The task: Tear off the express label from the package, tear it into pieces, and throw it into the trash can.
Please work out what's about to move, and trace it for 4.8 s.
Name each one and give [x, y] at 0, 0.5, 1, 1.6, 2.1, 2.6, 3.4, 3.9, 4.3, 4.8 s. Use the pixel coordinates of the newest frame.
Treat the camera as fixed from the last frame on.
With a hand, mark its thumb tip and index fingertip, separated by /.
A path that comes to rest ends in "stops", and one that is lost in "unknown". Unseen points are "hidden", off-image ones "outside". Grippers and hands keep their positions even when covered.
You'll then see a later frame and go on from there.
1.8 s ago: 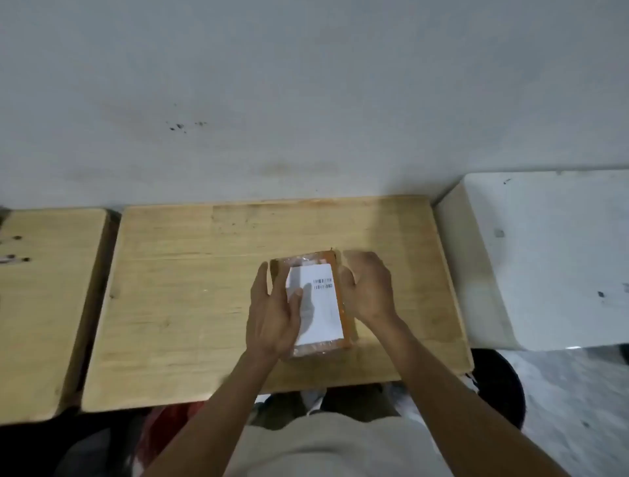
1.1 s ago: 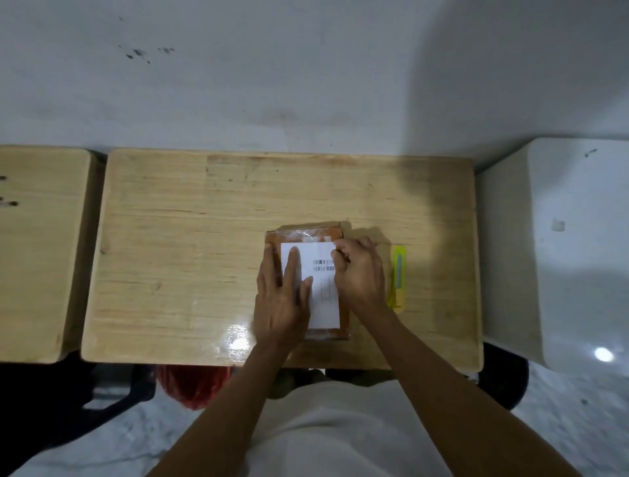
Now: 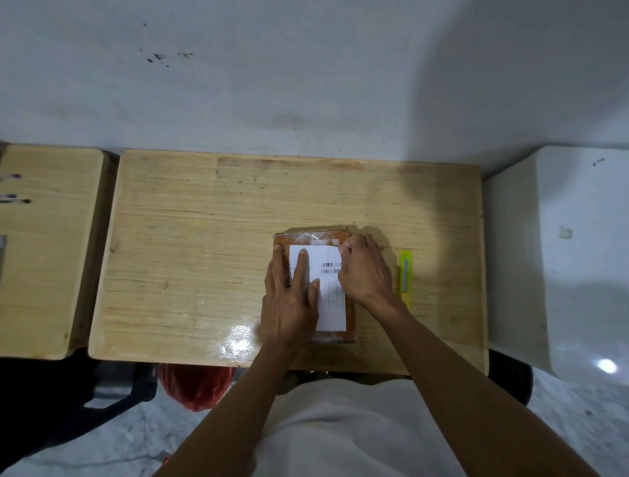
white paper shipping label: [322, 287] [322, 287] [323, 287] [323, 289] [326, 290] [325, 291] [321, 303] [322, 311] [320, 311] [319, 317]
left hand: [316, 282]/[300, 251] [316, 282]/[301, 251] [316, 282]/[300, 250] [315, 282]/[304, 251] [314, 282]/[305, 252] [314, 288]/[294, 254] [309, 315]/[289, 274] [314, 321]/[291, 279] [317, 330]/[286, 277] [324, 357]/[288, 283]
right hand: [344, 257]/[344, 252] [344, 249]/[344, 255] [336, 254]/[335, 246] [338, 258]/[336, 265] [340, 258]/[344, 266] [337, 272]/[337, 264] [334, 280]/[344, 283] [326, 290]/[334, 281] [330, 291]/[341, 263] [337, 301]/[334, 283]

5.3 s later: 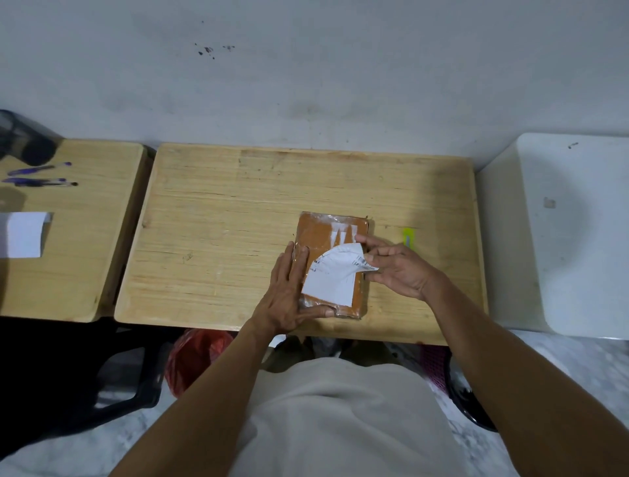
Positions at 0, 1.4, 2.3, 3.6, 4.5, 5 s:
white paper shipping label: [335, 273] [352, 235] [339, 252] [336, 223] [382, 231] [404, 213]
left hand: [333, 309]/[304, 249] [315, 231]/[295, 209] [322, 245]/[324, 227] [321, 203]/[324, 210] [371, 209]/[378, 214] [390, 195]/[394, 203]
right hand: [362, 261]/[354, 253] [391, 229]/[387, 240] [374, 247]/[368, 236] [458, 205]/[449, 212] [389, 209]/[387, 203] [432, 200]/[428, 209]

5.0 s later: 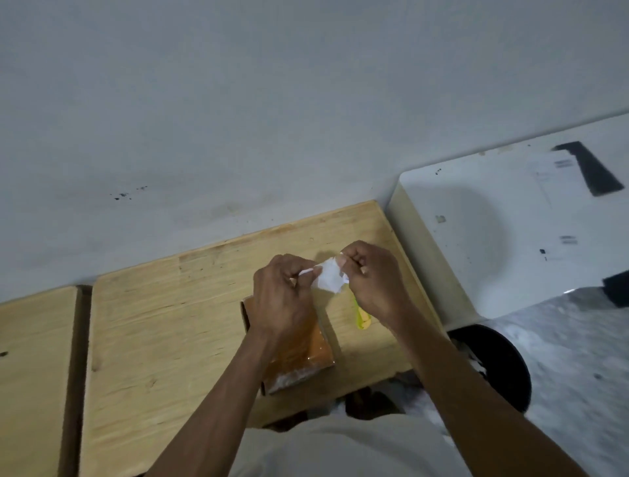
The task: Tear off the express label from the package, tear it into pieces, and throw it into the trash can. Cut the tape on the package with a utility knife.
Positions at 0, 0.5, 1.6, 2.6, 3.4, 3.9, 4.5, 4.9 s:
white paper shipping label: [328, 275] [361, 314] [574, 379] hidden hidden hidden hidden hidden
torn white label piece: hidden [466, 361] [615, 411] hidden hidden hidden hidden hidden
yellow-green utility knife: [362, 313] [362, 313] [362, 313] [362, 313] [362, 313] [362, 313] [355, 287] [342, 285]
left hand: [311, 266]/[317, 271] [353, 297]/[354, 296] [568, 366]/[563, 366] [591, 389]/[553, 356] [312, 448]/[290, 425] [284, 357]/[257, 342] [297, 322]/[256, 312] [293, 323]/[255, 314]
right hand: [346, 257]/[346, 265] [489, 362]/[481, 375] outside [615, 404]/[609, 398] [386, 411]/[385, 391] [351, 313]/[350, 301] [355, 298]/[357, 282] [342, 288]/[343, 288]

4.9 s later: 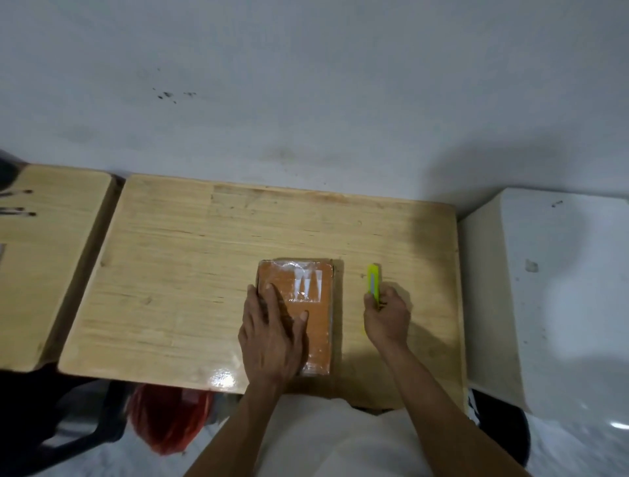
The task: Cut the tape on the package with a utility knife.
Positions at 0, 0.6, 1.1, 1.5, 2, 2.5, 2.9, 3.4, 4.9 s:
yellow-green utility knife: [372, 289] [332, 262] [296, 256] [293, 256] [290, 259] [303, 260] [303, 260] [313, 261] [356, 311]
left hand: [302, 313]/[266, 284] [305, 319]/[273, 290] [305, 320]/[274, 293] [306, 319]/[275, 294] [304, 319]/[275, 294] [305, 319]/[275, 294] [328, 326]/[275, 293] [333, 326]/[276, 293] [314, 324]/[277, 285]
right hand: [371, 294]/[372, 293] [339, 278]/[329, 265] [313, 257]/[300, 248] [309, 254]/[302, 250] [303, 255]/[299, 250] [315, 260]/[314, 253] [317, 258]/[314, 252] [326, 261]/[324, 255] [356, 325]/[352, 332]

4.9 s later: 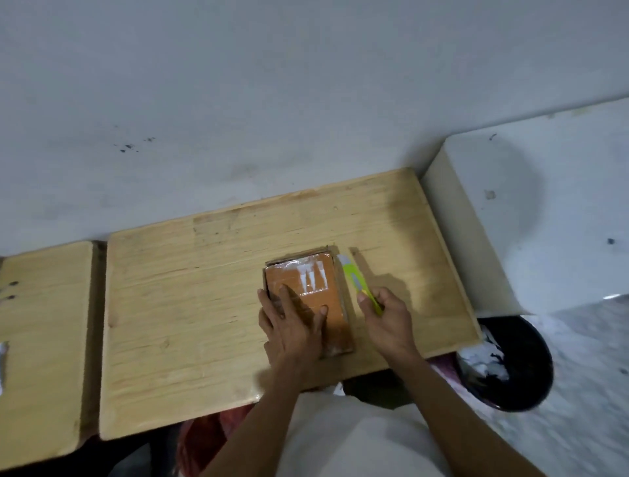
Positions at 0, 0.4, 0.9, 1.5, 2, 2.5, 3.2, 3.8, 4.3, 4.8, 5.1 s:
brown cardboard box: [309, 303] [311, 311] [298, 315] [303, 306] stops
yellow-green utility knife: [359, 282] [352, 316] [341, 294] [323, 264] [372, 269] [358, 279] [355, 278] [353, 276] [352, 274] [351, 275] [352, 285]
left hand: [326, 306]/[282, 284] [307, 281]/[293, 246] [287, 310]/[275, 274] [298, 330]/[264, 298] [317, 297]/[278, 268] [318, 293]/[285, 265] stops
right hand: [362, 293]/[360, 300] [349, 331]/[348, 346] [336, 311]/[333, 313] [326, 274]/[325, 278] [373, 278]/[372, 285] [364, 293]/[362, 276] [361, 296]/[359, 273] [357, 296]/[361, 271] [358, 294]/[359, 273] [356, 294]/[358, 271] [351, 311]/[359, 283]

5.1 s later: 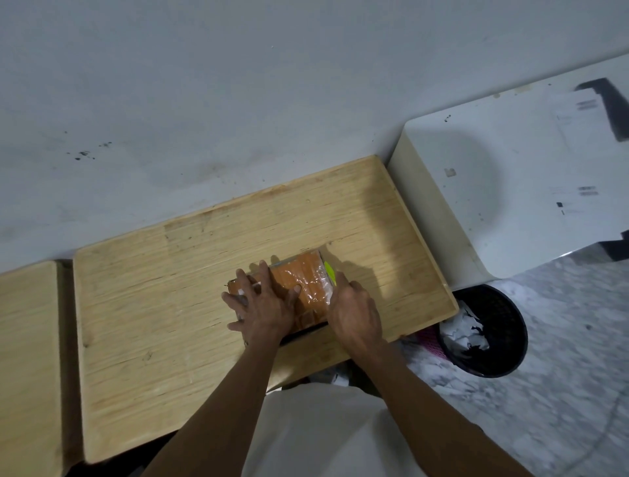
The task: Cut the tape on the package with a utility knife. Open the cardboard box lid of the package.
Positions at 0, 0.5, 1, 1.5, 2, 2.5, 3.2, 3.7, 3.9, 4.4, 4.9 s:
brown cardboard box: [284, 295] [284, 295] [284, 295] [284, 295] [284, 295] [284, 295] [288, 301] [288, 300] [285, 297] [279, 278] [278, 280]
yellow-green utility knife: [330, 272] [338, 292] [352, 327] [369, 289] [381, 258] [364, 252] [371, 260] stops
left hand: [299, 285]/[263, 261] [298, 285]/[262, 262] [300, 287]/[263, 260] [293, 295]/[260, 267] [289, 304]/[254, 278] [290, 304]/[253, 278] [276, 309]/[234, 288] [241, 310]/[246, 298] [237, 300]/[239, 287] [216, 231]/[210, 233] [278, 297]/[247, 264]
right hand: [331, 297]/[337, 269] [350, 314]/[345, 289] [363, 348]/[358, 326] [377, 295]/[382, 329] [384, 274]/[373, 269] [372, 262]/[373, 267] [328, 283]/[329, 278] [328, 285]/[325, 279] [325, 270]/[319, 285] [298, 201]/[296, 206] [301, 264]/[305, 245]

